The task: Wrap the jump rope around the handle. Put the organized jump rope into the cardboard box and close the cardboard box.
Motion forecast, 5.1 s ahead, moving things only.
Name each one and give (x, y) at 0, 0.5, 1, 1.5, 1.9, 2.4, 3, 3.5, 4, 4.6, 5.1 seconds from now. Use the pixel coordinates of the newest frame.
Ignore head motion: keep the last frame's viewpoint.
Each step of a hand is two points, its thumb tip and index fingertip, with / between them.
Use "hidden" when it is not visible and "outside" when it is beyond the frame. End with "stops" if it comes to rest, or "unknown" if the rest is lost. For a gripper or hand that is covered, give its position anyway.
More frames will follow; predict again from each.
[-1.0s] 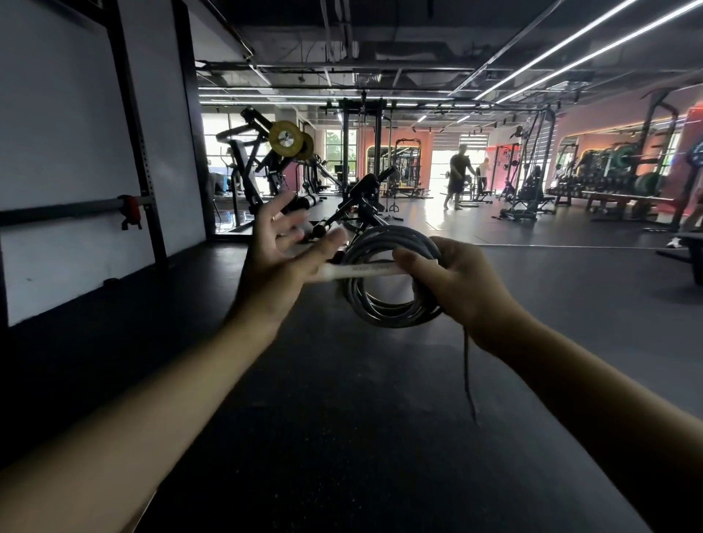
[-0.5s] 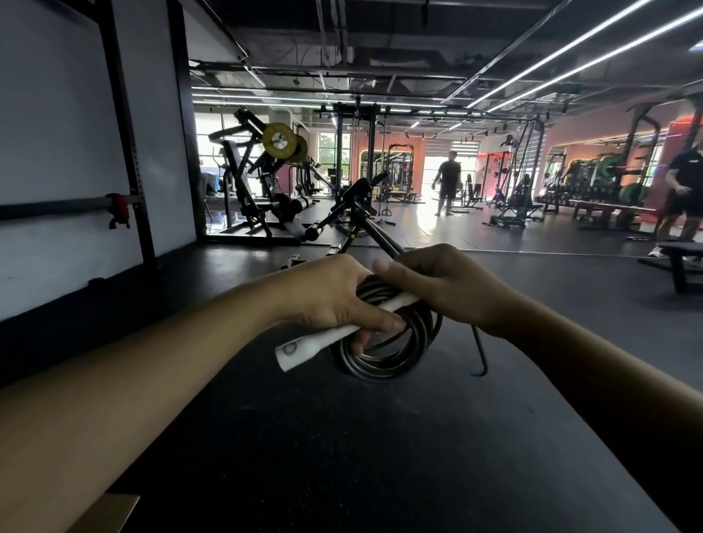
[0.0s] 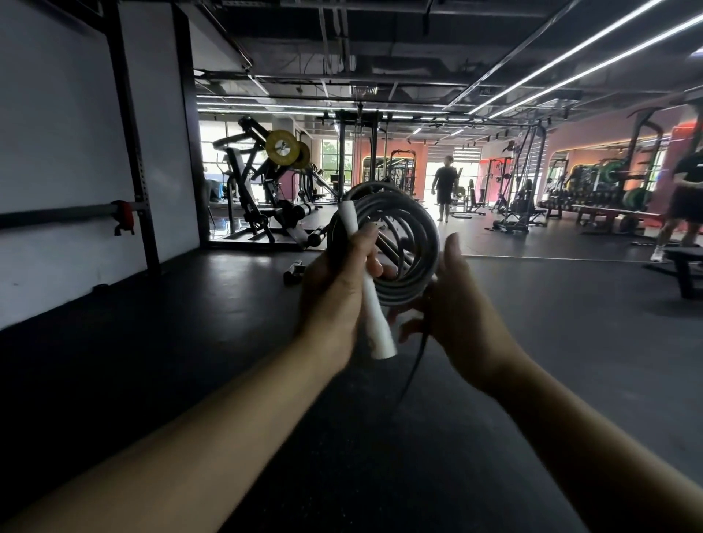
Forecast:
dark jump rope with white handle: (383, 248) (388, 250) (367, 308) (374, 323) (385, 282) (376, 322) (378, 329) (138, 421) outside outside outside
left hand: (378, 229)/(386, 262) (379, 249)/(389, 275) (408, 343)/(425, 228) (405, 319)/(405, 280) (380, 241)/(377, 248) (367, 227)/(288, 162) (367, 328)/(361, 327) (144, 402)/(140, 399) outside outside outside
right hand: (442, 236)/(381, 266) (390, 266)/(378, 296) (391, 287)/(394, 280) (425, 219)/(425, 263) (386, 266)/(387, 256) (375, 300)/(374, 291) (382, 310)/(376, 297) (170, 371)/(148, 383) outside outside outside

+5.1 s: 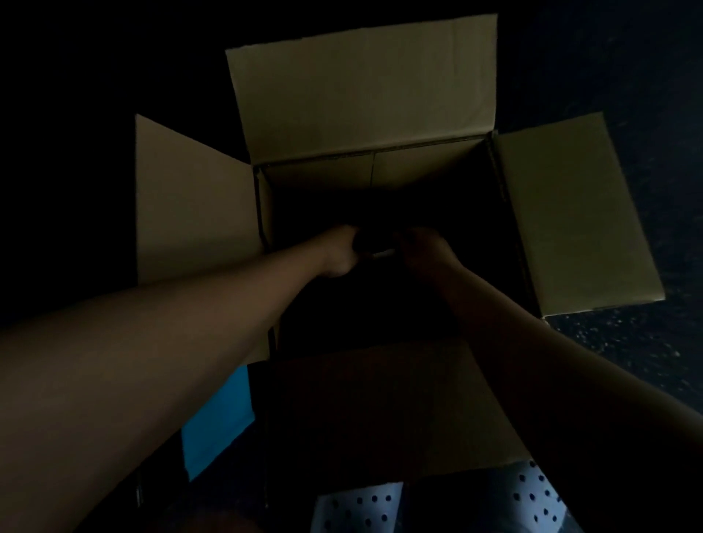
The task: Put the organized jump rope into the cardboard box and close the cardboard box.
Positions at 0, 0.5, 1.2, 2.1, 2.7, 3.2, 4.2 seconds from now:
dark jump rope with white handle: (378, 253) (372, 284) (372, 284) hidden hidden hidden hidden
brown cardboard box: (393, 253) (393, 253) (409, 245) (390, 252) (391, 256) (389, 250) (388, 246)
left hand: (373, 251)/(366, 242) (291, 169)/(270, 140) (333, 210)/(292, 183) (372, 260)/(350, 232) (366, 87)/outside (376, 184)/(366, 185) (379, 241)/(382, 224)
right hand: (398, 234)/(397, 237) (476, 176)/(465, 204) (555, 233)/(633, 181) (384, 294)/(425, 259) (403, 511)/(354, 419) (417, 282)/(425, 216) (393, 242)/(378, 217)

